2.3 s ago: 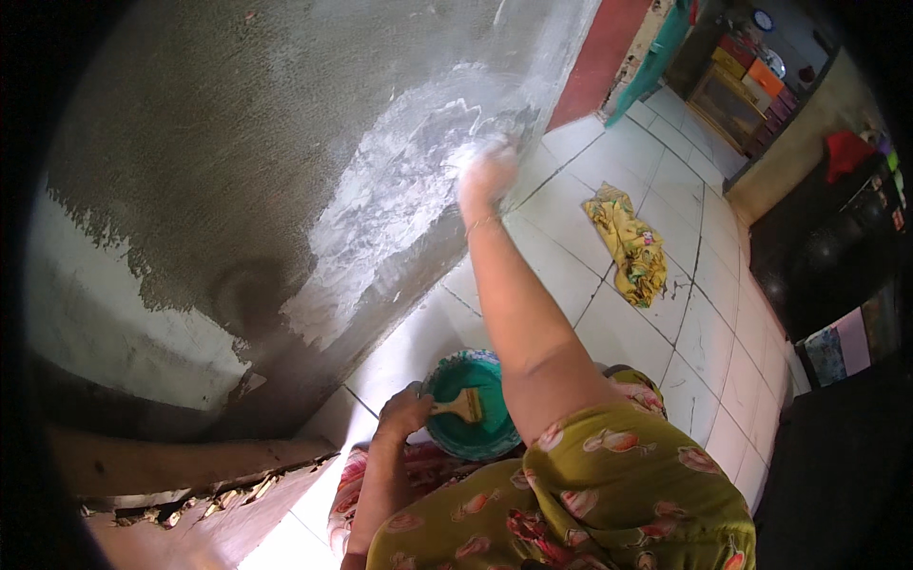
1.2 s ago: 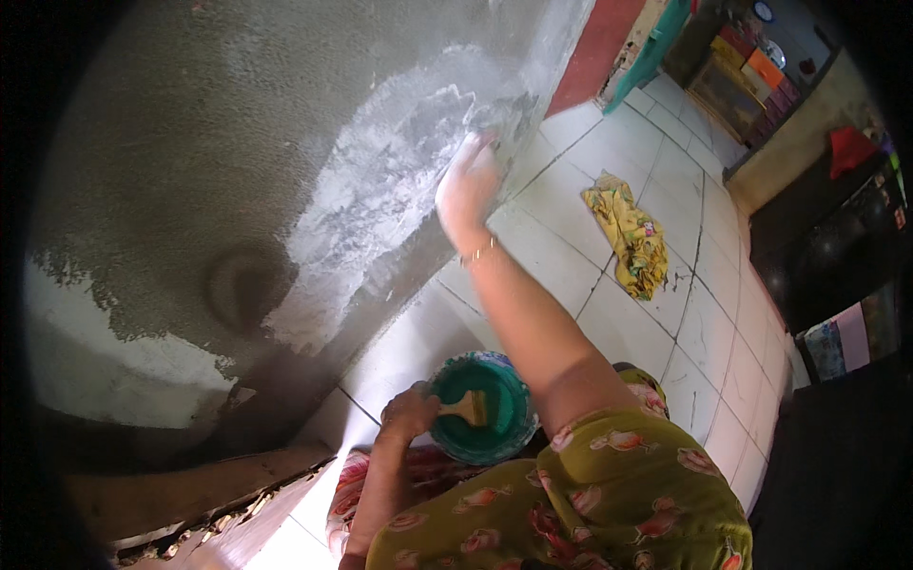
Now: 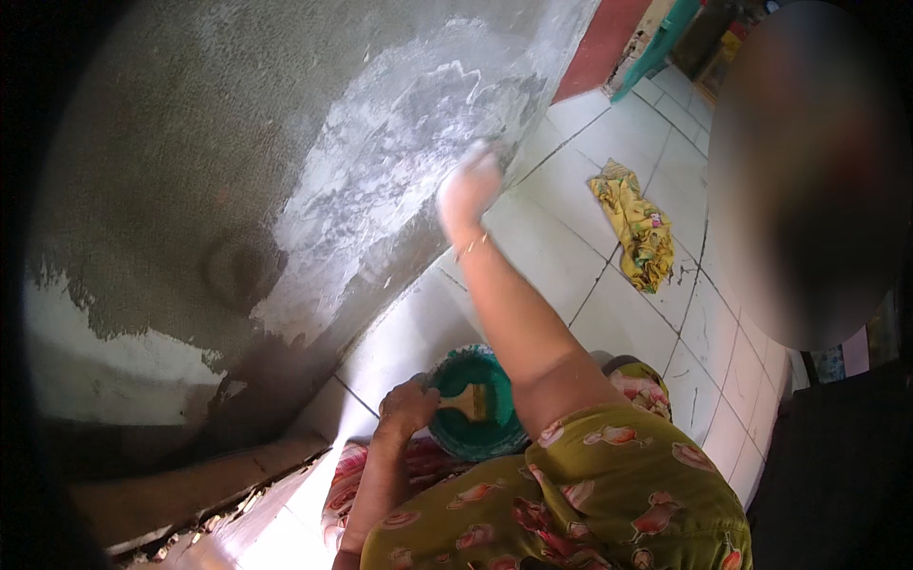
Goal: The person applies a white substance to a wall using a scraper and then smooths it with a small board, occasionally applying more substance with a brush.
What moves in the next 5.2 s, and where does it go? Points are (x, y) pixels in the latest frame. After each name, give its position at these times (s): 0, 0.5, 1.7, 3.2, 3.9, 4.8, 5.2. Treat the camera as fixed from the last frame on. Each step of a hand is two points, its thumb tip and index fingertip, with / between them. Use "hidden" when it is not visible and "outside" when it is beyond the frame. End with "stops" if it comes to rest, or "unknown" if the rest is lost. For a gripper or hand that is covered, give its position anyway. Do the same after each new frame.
small piece of sandpaper: (485, 150) (548, 154) (548, 134) (573, 62) (574, 57) (541, 30) outside
small green bucket: (478, 403) (492, 398) (486, 398) (488, 397) (490, 397) (493, 395) (497, 395)
left hand: (434, 390)/(426, 382) (440, 388)/(434, 378) (437, 389)/(427, 381) (441, 386)/(432, 380) (444, 387)/(435, 379) (446, 381)/(437, 375) (454, 383)/(443, 375)
right hand: (473, 151)/(465, 162) (523, 145)/(516, 152) (532, 131)/(525, 125) (558, 44)/(554, 52) (563, 54)/(558, 61) (538, 20)/(537, 28) outside

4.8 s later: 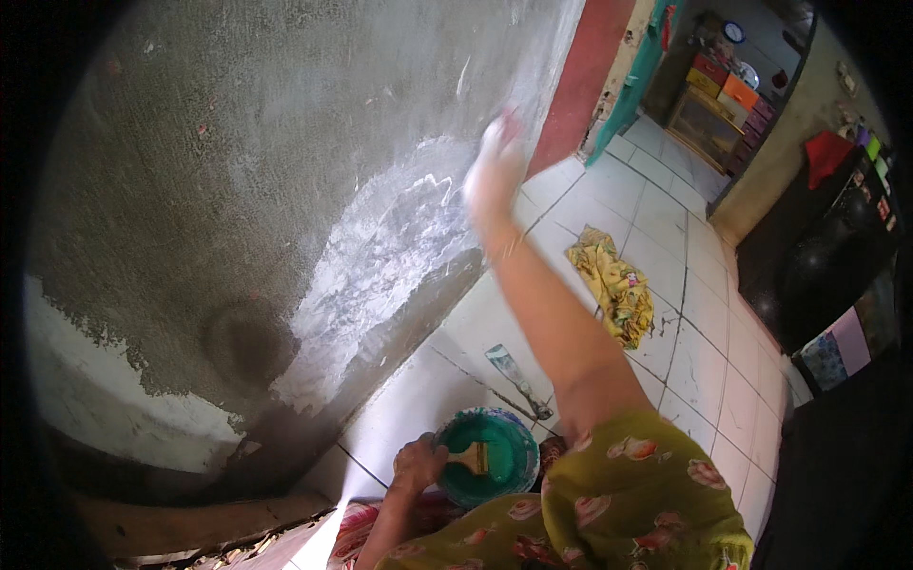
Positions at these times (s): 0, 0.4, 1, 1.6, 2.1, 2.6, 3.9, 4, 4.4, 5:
small piece of sandpaper: (509, 123) (578, 63) (548, 23) (454, 5) (424, 2) outside hidden hidden hidden hidden
left hand: (441, 447)/(433, 442) (449, 449)/(439, 443) (442, 451)/(432, 445) (446, 445)/(434, 439) (446, 442)/(434, 436) (446, 439)/(434, 434) stops
right hand: (505, 115)/(507, 118) (568, 60)/(558, 69) (536, 24)/(529, 28) (434, 7)/outside (395, 7)/outside outside unknown

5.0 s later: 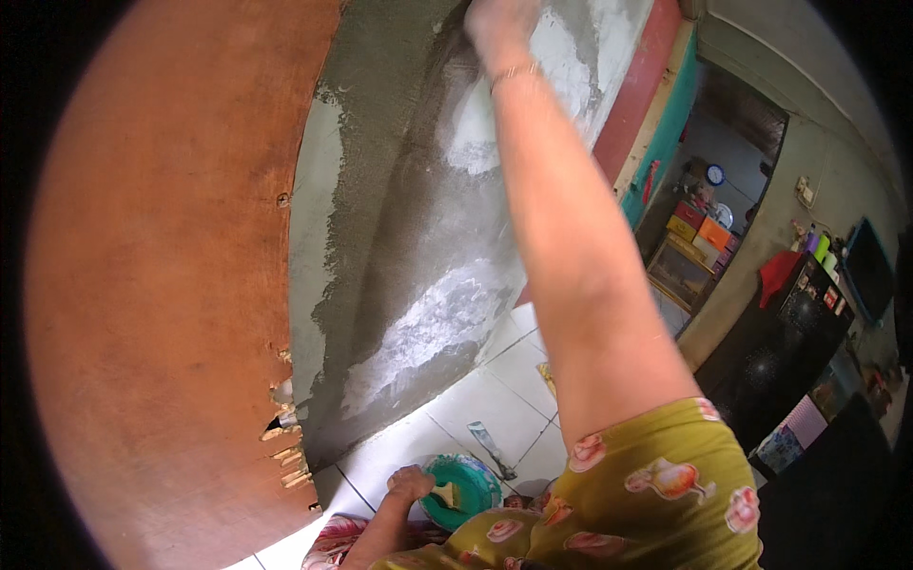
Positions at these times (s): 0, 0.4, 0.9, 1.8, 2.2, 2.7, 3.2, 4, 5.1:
small piece of sandpaper: (505, 49) (522, 41) (571, 65) (562, 43) hidden hidden hidden (575, 168) (455, 158)
right hand: outside (487, 54)/(508, 32) (558, 61)/(535, 78) (542, 55)/(536, 66) (547, 58)/(555, 59) (554, 65)/(559, 67) (555, 72)/(559, 72) (563, 160)/(562, 168) (446, 185)/(456, 152)

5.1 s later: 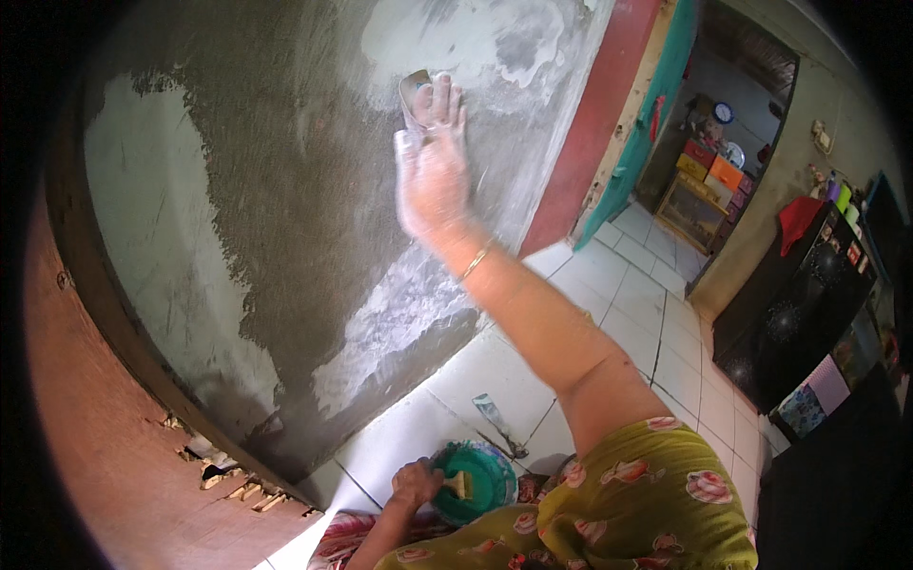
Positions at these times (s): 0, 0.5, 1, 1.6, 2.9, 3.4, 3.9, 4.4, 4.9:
small piece of sandpaper: (417, 95) (471, 38) (536, 48) (536, 35) (583, 20) (582, 2) (585, 44) (552, 34) (499, 90)
right hand: (409, 131)/(417, 88) (460, 63)/(488, 24) (508, 57)/(510, 46) (517, 35)/(509, 46) (572, 28)/(574, 19) (576, 5)/(577, 4) (582, 43)/(573, 51) (536, 41)/(536, 47) (489, 113)/(500, 93)

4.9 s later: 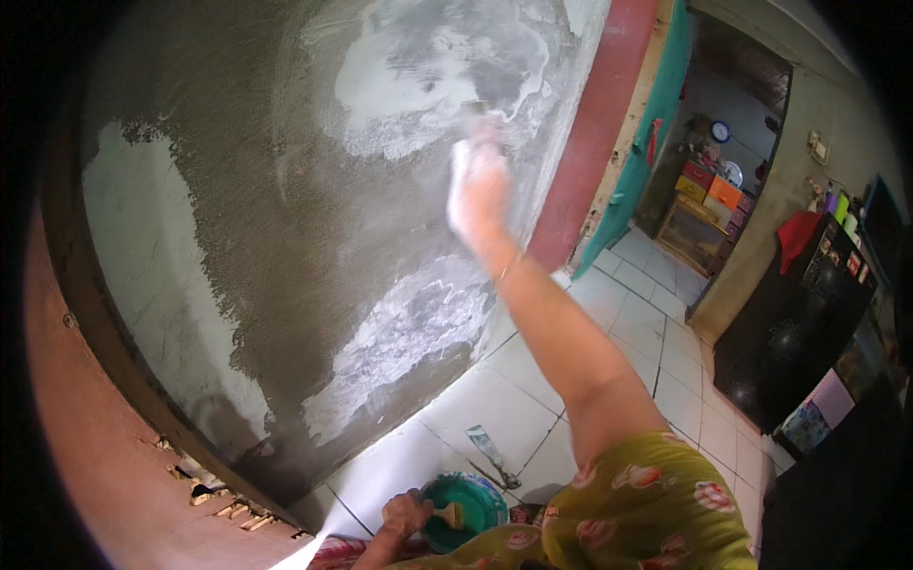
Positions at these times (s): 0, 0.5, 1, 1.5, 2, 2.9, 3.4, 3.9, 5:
small piece of sandpaper: (482, 123) (397, 145) (367, 161) (334, 165) (318, 198) (316, 47) (374, 71) (399, 76) (417, 257)
right hand: (472, 147)/(484, 125) (389, 173)/(410, 123) (375, 194)/(383, 141) (349, 185)/(356, 131) (343, 231)/(335, 173) (318, 90)/(340, 36) (389, 114)/(415, 68) (418, 107)/(435, 74) (421, 269)/(428, 239)

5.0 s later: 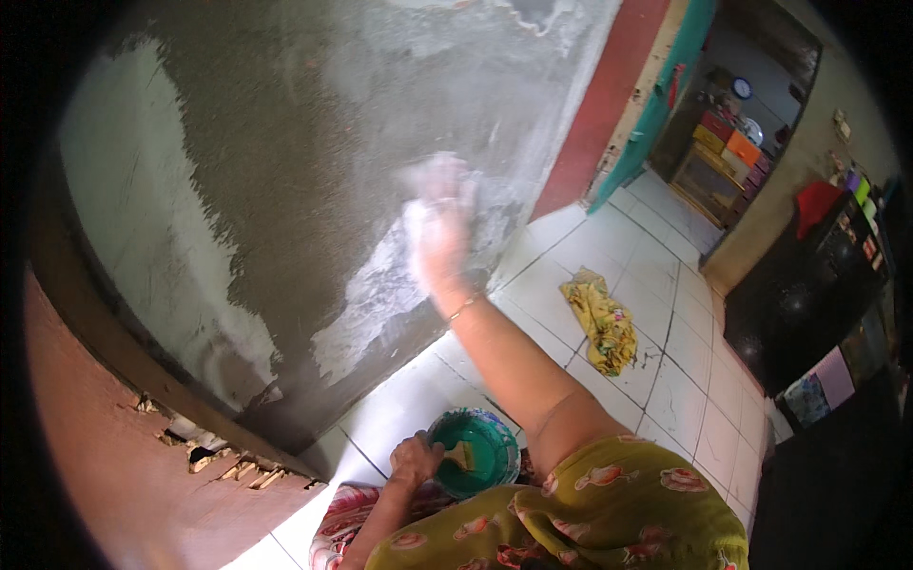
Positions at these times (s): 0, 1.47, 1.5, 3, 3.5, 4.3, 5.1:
small piece of sandpaper: (431, 175) (419, 196) (424, 183) (322, 315) (459, 318) (402, 299) (440, 287)
small green bucket: (472, 453) (458, 464) (457, 463) (471, 481) (477, 454) (474, 457) (461, 466)
right hand: (435, 188)/(442, 156) (384, 244)/(397, 209) (393, 220)/(409, 186) (326, 336)/(331, 297) (455, 330)/(458, 337) (365, 313)/(372, 321) (422, 295)/(422, 292)

